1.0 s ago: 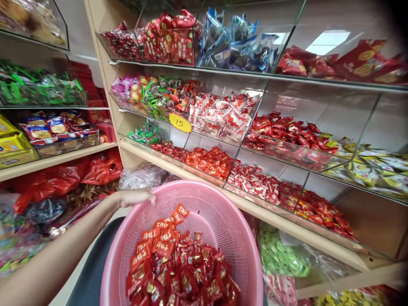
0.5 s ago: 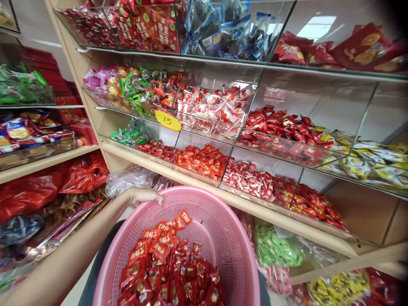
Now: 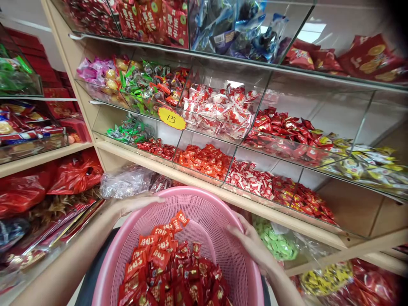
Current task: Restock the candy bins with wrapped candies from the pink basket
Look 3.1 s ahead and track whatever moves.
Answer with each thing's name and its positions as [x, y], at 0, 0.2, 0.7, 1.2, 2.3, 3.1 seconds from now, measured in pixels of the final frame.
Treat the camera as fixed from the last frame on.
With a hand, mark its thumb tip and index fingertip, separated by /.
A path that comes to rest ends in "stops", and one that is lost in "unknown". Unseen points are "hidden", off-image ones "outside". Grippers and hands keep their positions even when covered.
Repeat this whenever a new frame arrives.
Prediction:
pink plastic basket of candies: [178, 262] [174, 257] [178, 251] stops
orange-red wrapped candy: [180, 220] [180, 220] [180, 220] [180, 220] [189, 210] [182, 215]
left hand: [164, 199]/[166, 203] [153, 194]/[163, 189] [173, 188]/[181, 184] stops
right hand: [233, 224]/[230, 211] [230, 224]/[224, 216] [242, 243]/[244, 230] [233, 244]/[245, 220] [188, 215]/[190, 213] [162, 238]/[166, 230]

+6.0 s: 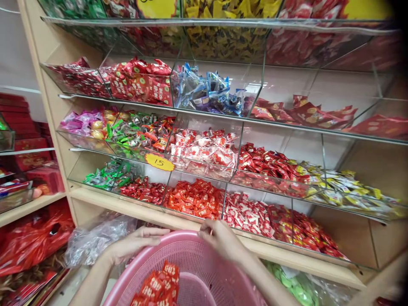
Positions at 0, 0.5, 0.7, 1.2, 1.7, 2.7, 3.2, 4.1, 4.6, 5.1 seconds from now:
pink plastic basket of candies: [185, 289] outside outside outside outside outside outside outside outside outside
orange-red wrapped candy: hidden hidden [203, 204] [174, 268] [166, 269] [166, 271] hidden hidden hidden hidden
orange-red wrapped candy: hidden hidden hidden hidden hidden [202, 203] [173, 264] [144, 291] stops
right hand: [201, 232]/[202, 236] [209, 213]/[202, 211] [206, 214]/[203, 210] [175, 276]/[176, 266] [165, 276]/[168, 263] [199, 207]/[202, 203] [169, 270]/[173, 262] [137, 297]/[146, 285] [204, 200]/[205, 198] [209, 198]/[208, 196]

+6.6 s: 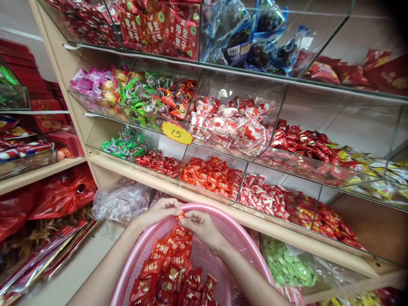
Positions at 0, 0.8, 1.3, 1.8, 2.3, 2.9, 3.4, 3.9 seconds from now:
pink plastic basket of candies: [194, 272] [194, 276] [193, 272] [193, 272] [194, 276] [193, 280] [193, 283] [194, 277]
orange-red wrapped candy: [180, 218] [178, 232] [174, 232] [176, 233] [176, 233] hidden hidden hidden
orange-red wrapped candy: hidden hidden hidden hidden [219, 176] [174, 234] [164, 240] [166, 239]
right hand: [181, 222]/[181, 221] [178, 236]/[181, 234] [174, 232]/[181, 231] [221, 181]/[218, 181] [219, 182]/[219, 177] [175, 244]/[172, 235] [161, 245]/[163, 233] [214, 178]/[210, 176]

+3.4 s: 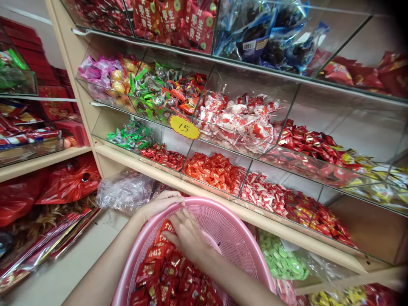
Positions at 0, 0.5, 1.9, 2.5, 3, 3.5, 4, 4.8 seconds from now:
pink plastic basket of candies: [195, 268] [196, 263] [195, 257] [194, 265] [195, 267] [194, 268] [194, 263] [195, 263]
orange-red wrapped candy: hidden hidden [218, 173] [195, 221] [193, 229] [189, 232] stops
right hand: [165, 233]/[166, 222] [217, 173]/[214, 171] [217, 172]/[214, 172] [203, 215]/[203, 219] [199, 224]/[200, 228] [192, 229]/[195, 231] [193, 221]/[199, 229] [222, 171]/[215, 168]

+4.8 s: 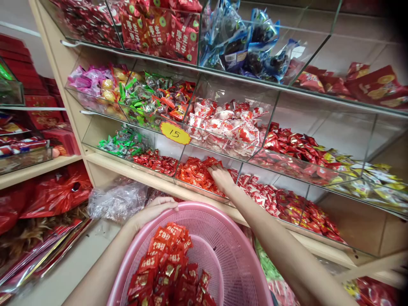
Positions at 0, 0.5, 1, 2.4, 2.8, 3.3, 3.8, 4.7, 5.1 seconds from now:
orange-red wrapped candy: hidden [210, 182] [193, 233] [192, 248] stops
orange-red wrapped candy: hidden hidden hidden hidden [212, 179] [202, 197] [197, 231] [192, 232] [190, 234]
right hand: [215, 175]/[209, 172] [202, 189]/[201, 175] [185, 231]/[195, 233] [209, 183]/[206, 183] [214, 181]/[210, 181] [209, 198]/[208, 201] [205, 226]/[204, 231] [197, 229]/[199, 232] [193, 232]/[194, 237]

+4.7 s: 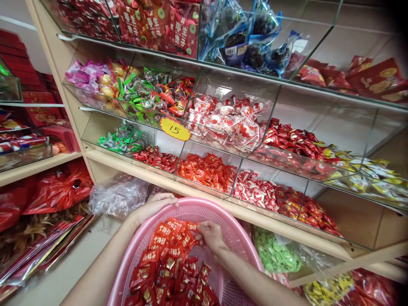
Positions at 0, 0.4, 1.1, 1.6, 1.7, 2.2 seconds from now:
right hand: [197, 224]/[199, 227] [193, 226]/[194, 231] [214, 181]/[216, 178] [217, 184]/[216, 180] [216, 185]/[216, 179] [201, 207]/[201, 204]

